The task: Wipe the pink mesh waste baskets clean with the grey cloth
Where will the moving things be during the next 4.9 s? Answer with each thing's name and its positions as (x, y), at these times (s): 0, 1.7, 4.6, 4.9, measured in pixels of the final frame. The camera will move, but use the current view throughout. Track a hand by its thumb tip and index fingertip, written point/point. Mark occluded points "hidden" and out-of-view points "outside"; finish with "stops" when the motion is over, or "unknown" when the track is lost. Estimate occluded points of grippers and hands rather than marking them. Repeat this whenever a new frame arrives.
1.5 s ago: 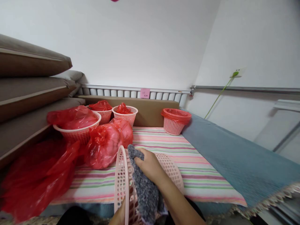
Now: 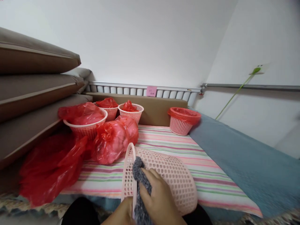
pink mesh waste basket: (158, 181) (169, 178) (158, 177) (158, 173)
grey cloth: (142, 192) (151, 191) (149, 178) (142, 185)
left hand: (148, 212)/(149, 201) (154, 197)/(153, 189) (141, 197)/(141, 191) (144, 190)/(146, 191)
right hand: (142, 183)/(137, 169) (146, 162)/(142, 159) (142, 151)/(138, 149) (137, 161)/(135, 158)

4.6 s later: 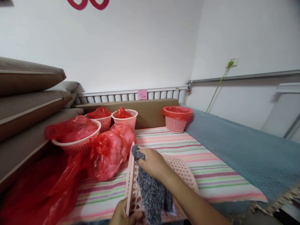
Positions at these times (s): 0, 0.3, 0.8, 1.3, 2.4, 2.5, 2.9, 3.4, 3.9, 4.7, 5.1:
pink mesh waste basket: (160, 184) (159, 180) (153, 173) hidden (152, 171) (152, 171) (152, 170) (152, 181) (150, 172) (154, 172) (155, 171)
grey cloth: (151, 188) (145, 198) (142, 185) (131, 198) (129, 198) (129, 197) (134, 195) (141, 191) (139, 189) (129, 193) (141, 191)
left hand: (145, 213)/(145, 205) (148, 204)/(150, 205) (142, 204)/(145, 206) unknown
right hand: (140, 159)/(135, 158) (136, 172)/(133, 168) (134, 159)/(132, 156) (133, 190)/(127, 175) (130, 184)/(126, 171) (131, 186)/(126, 171) (132, 172)/(128, 163) (131, 163)/(128, 162) (132, 163)/(129, 159) (133, 184)/(128, 175) (136, 165)/(133, 159)

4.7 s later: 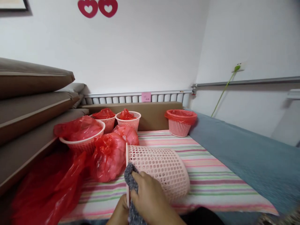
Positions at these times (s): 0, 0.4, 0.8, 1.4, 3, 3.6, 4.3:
pink mesh waste basket: (157, 174) (159, 174) (163, 188) (157, 186) (162, 193) (163, 185) (159, 173)
grey cloth: (133, 193) (144, 192) (149, 184) (148, 189) (154, 197) (148, 199) (143, 211)
left hand: (146, 196)/(152, 195) (151, 203)/(151, 198) (149, 214)/(146, 202) (146, 215)/(147, 203) (148, 205)/(153, 194) (149, 195)/(151, 197) (145, 195)/(147, 194)
right hand: (137, 185)/(131, 176) (140, 166)/(137, 160) (142, 155)/(137, 147) (138, 157)/(135, 160) (146, 162)/(141, 159) (141, 164)/(137, 164) (140, 184)/(133, 178)

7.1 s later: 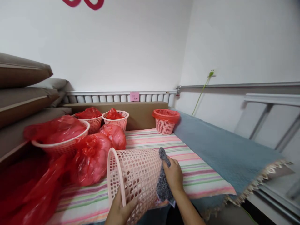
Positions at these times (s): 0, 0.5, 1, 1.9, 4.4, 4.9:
pink mesh waste basket: (136, 182) (136, 187) (133, 186) (133, 191) (138, 191) (139, 186)
grey cloth: (163, 179) (129, 187) (160, 179) (162, 182) (166, 196) (122, 185)
left hand: (137, 197)/(128, 176) (131, 201)/(138, 196) (131, 214)/(128, 184) (131, 218)/(140, 200) (127, 193)/(121, 174) (120, 209)/(114, 186)
right hand: (165, 160)/(166, 156) (130, 176)/(127, 164) (160, 159)/(161, 155) (158, 161)/(157, 155) (166, 175)/(165, 168) (119, 179)/(117, 166)

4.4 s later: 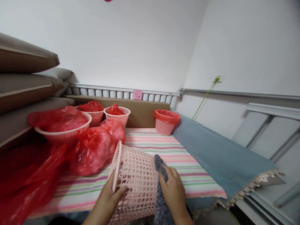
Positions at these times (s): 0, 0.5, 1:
grey cloth: (161, 191) (122, 177) (165, 189)
left hand: (126, 184)/(120, 167) (119, 198)/(112, 178) unknown
right hand: (163, 172)/(163, 165) (119, 171)/(118, 159) (167, 167)/(166, 161)

